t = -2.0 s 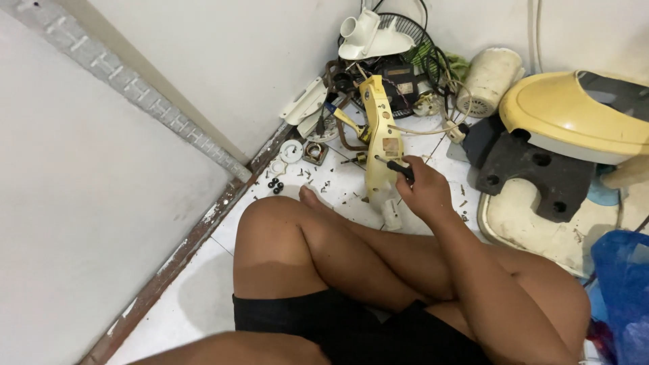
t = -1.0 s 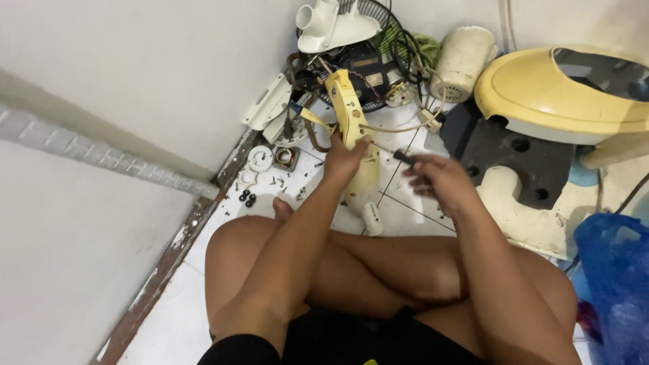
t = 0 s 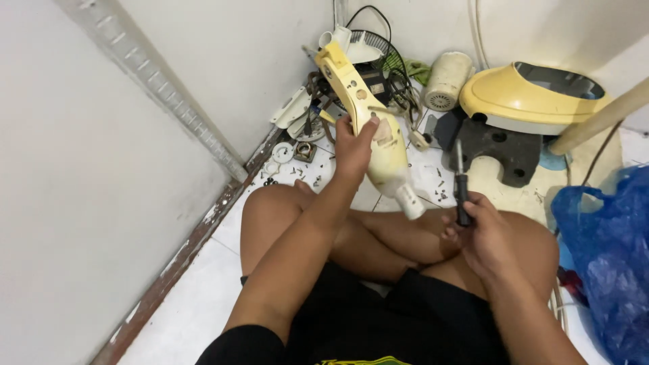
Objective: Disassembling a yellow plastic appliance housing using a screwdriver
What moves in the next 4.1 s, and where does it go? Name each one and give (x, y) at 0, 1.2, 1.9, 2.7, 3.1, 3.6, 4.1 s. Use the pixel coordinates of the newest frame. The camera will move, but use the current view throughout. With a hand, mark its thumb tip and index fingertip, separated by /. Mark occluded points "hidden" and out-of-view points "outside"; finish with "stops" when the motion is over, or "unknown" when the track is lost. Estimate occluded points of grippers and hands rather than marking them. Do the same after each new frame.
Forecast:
yellow plastic fan stand housing with cord: (375, 132) (370, 121) (389, 189) (396, 194) (394, 189) (365, 172) (361, 171)
black-handled screwdriver: (461, 184) (462, 172) (464, 192) (492, 207) (540, 240) (547, 190) (447, 193)
left hand: (379, 120)/(356, 119) (406, 148)/(367, 126) (419, 205)/(406, 174) (409, 206)/(397, 170) (413, 206)/(392, 169) (400, 191)/(378, 156) (354, 166)/(337, 144)
right hand: (465, 205)/(461, 196) (473, 201)/(462, 184) (468, 217)/(467, 199) (510, 235)/(523, 220) (576, 277)/(585, 259) (523, 216)/(535, 182) (462, 200)/(461, 204)

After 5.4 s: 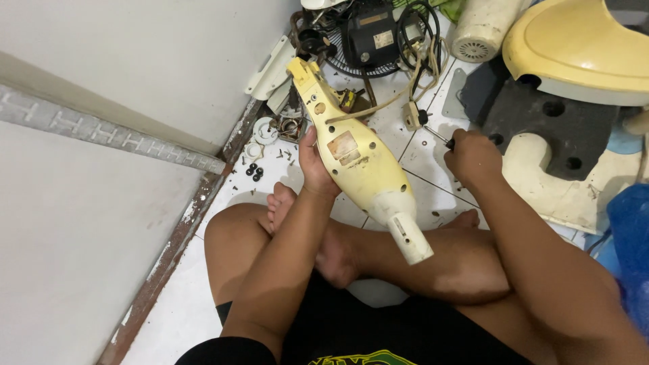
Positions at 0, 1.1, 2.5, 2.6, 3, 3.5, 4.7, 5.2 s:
yellow plastic fan stand housing with cord: (350, 154) (355, 151) (371, 152) (371, 154) (383, 157) (391, 162) (392, 166) (394, 168)
black-handled screwdriver: (448, 143) (428, 161) (446, 199) (417, 198) (463, 197) (462, 232) (483, 252) (480, 258)
left hand: (314, 129)/(341, 114) (318, 126)/(344, 120) (394, 180)/(381, 138) (396, 181)/(386, 144) (398, 185)/(388, 142) (405, 192)/(399, 159) (405, 194)/(402, 165) (406, 198)/(393, 155)
right hand: (453, 153)/(458, 145) (419, 167)/(420, 167) (448, 219)/(462, 186) (424, 218)/(421, 186) (467, 225)/(484, 200) (485, 255)/(474, 233) (501, 274)/(495, 248) (499, 282)/(491, 254)

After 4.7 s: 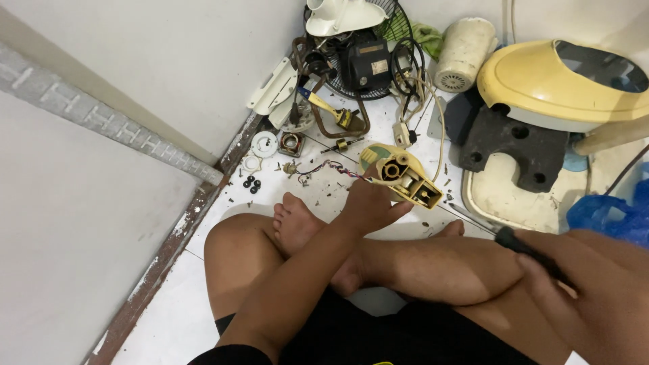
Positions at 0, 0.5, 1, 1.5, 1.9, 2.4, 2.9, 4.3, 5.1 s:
black-handled screwdriver: (505, 237) (502, 242) (473, 217) (458, 203) (464, 200) (549, 213) (538, 217) (482, 234) (488, 237)
left hand: (410, 200)/(407, 173) (410, 204)/(398, 164) (410, 202)/(400, 166) (407, 198)/(397, 174) (413, 204)/(410, 166) (412, 199)/(406, 165) (414, 200)/(411, 170) (420, 204)/(414, 173) (410, 203)/(403, 160)
right hand: (523, 254)/(515, 233) (522, 261)/(512, 238) (493, 240)/(488, 224) (471, 234)/(479, 206) (453, 213)/(477, 202) (610, 219)/(603, 231) (600, 206)/(606, 206) (475, 248)/(480, 222) (507, 279)/(517, 287)

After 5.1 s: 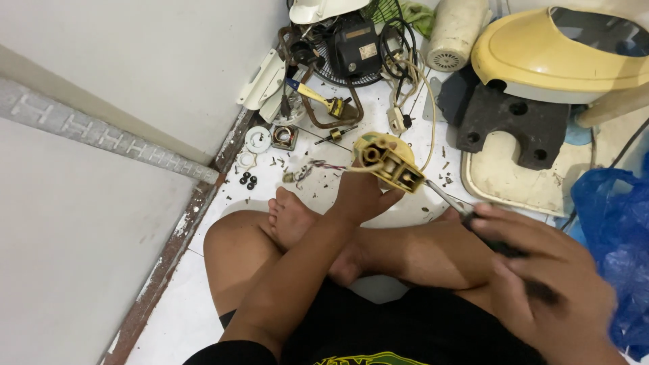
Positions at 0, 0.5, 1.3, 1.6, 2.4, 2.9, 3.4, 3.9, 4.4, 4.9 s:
yellow plastic fan stand housing with cord: (388, 162) (387, 161) (384, 156) (383, 157) (367, 149) (369, 147) (370, 148) (368, 147) (361, 146) (358, 147)
black-handled screwdriver: (473, 219) (485, 219) (466, 223) (485, 218) (423, 192) (441, 187) (426, 192) (433, 193) (421, 190) (425, 194)
left hand: (403, 188)/(393, 145) (402, 186)/(389, 157) (399, 183)/(388, 170) (399, 183)/(388, 166) (400, 175)/(379, 136) (400, 176)/(380, 137) (401, 178)/(379, 139) (399, 177)/(378, 139) stops
right hand: (493, 261)/(503, 268) (524, 251)/(562, 246) (473, 261)/(485, 264) (503, 251)/(540, 242) (422, 215)/(426, 217) (451, 205)/(462, 197) (430, 204)/(431, 177) (443, 205)/(433, 179) (430, 198)/(418, 176) (425, 202)/(420, 183)

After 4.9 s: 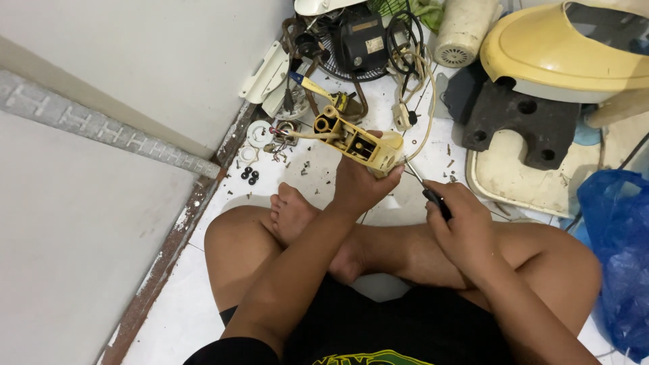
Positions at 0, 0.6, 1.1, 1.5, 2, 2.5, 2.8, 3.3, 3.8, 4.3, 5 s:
yellow plastic fan stand housing with cord: (362, 144) (360, 142) (344, 127) (346, 134) (347, 135) (335, 128) (346, 138) (371, 148) (387, 160) (391, 160) (397, 159)
black-handled screwdriver: (430, 194) (441, 186) (444, 182) (427, 168) (423, 165) (420, 162) (419, 162) (421, 161) (426, 164) (429, 164) (444, 166)
left hand: (400, 172)/(378, 138) (400, 169)/(376, 137) (383, 151)/(344, 132) (365, 140)/(328, 128) (359, 135)/(323, 127) (369, 143)/(324, 128) (394, 150)/(356, 124) (399, 168)/(389, 153) (410, 174)/(398, 138) (413, 178)/(392, 136) (415, 187)/(403, 141)
right hand: (429, 202)/(425, 182) (437, 195)/(439, 175) (444, 193)/(443, 173) (429, 175)/(431, 161) (422, 172)/(426, 158) (422, 170)/(425, 156) (421, 169)/(423, 155) (425, 168)/(426, 155) (429, 177)/(426, 155) (426, 176)/(422, 156) (431, 181)/(434, 157)

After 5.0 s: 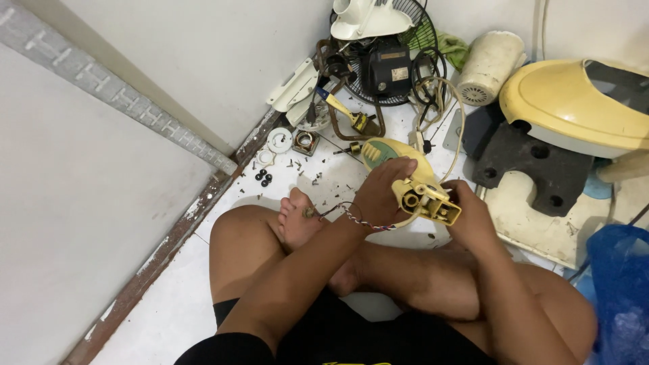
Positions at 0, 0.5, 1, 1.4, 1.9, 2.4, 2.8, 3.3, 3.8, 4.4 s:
yellow plastic fan stand housing with cord: (408, 180) (408, 179) (406, 179) (407, 180) (408, 178) (404, 176) (404, 180) (351, 149) (356, 146) (363, 148)
black-handled screwdriver: (452, 196) (524, 247) (481, 244) (455, 229) (451, 227) (450, 221) (459, 226) (498, 176) (437, 178) (418, 185)
left hand: (421, 210)/(415, 165) (421, 206)/(417, 165) (419, 207)/(423, 172) (422, 209)/(434, 191) (424, 211)/(427, 186) (422, 207)/(427, 177) (421, 207)/(421, 174) (383, 164)/(366, 150) (360, 149)/(318, 137) (367, 151)/(316, 137)
right hand: (437, 208)/(443, 185) (531, 269)/(520, 234) (496, 279)/(482, 236) (472, 277)/(455, 223) (458, 254)/(473, 239) (450, 236)/(481, 214) (467, 238)/(489, 230) (513, 179)/(531, 170) (445, 178)/(452, 170) (422, 186)/(425, 177)

